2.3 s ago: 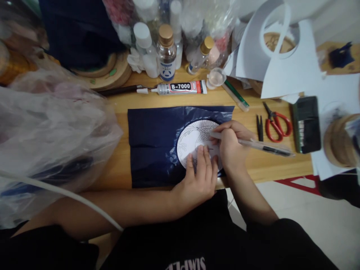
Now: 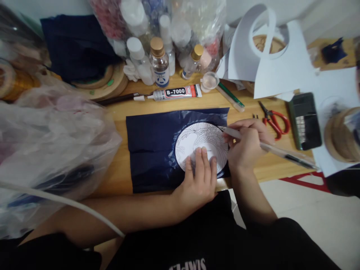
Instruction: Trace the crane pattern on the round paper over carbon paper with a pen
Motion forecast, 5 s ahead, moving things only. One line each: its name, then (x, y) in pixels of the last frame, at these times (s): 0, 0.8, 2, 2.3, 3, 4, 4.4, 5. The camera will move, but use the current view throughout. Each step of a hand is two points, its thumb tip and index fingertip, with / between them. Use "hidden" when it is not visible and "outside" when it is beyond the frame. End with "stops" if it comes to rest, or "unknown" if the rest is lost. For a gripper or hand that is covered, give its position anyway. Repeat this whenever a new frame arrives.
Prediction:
white translucent pen: (267, 147) (250, 145) (341, 154) (348, 158) (257, 151) (243, 146) stops
right hand: (237, 130)/(231, 128) (222, 132)/(213, 132) (328, 133)/(318, 130) (331, 134)/(318, 131) (225, 131)/(217, 130) (214, 136)/(206, 136) stops

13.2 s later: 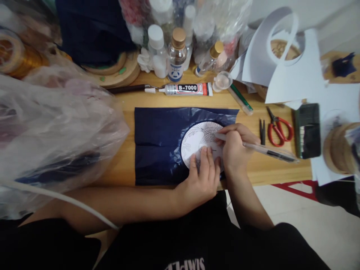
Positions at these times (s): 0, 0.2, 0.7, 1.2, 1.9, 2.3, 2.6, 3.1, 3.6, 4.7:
white translucent pen: (256, 148) (259, 149) (258, 148) (259, 148) (259, 147) (259, 148) (260, 148) (261, 148) (294, 148) (256, 148)
right hand: (229, 134)/(219, 132) (231, 134)/(220, 133) (229, 134)/(220, 133) (229, 134)/(220, 132) (230, 134)/(220, 135) (229, 135)/(219, 134) (230, 134)/(220, 134) (232, 133)/(223, 132) (270, 121)/(254, 126) (227, 132)/(219, 133)

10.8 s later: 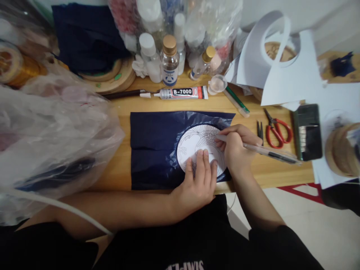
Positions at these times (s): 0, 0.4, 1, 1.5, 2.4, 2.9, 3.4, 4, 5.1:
white translucent pen: (258, 149) (258, 149) (258, 149) (257, 150) (258, 150) (265, 151) (257, 151) (258, 148) (262, 148)

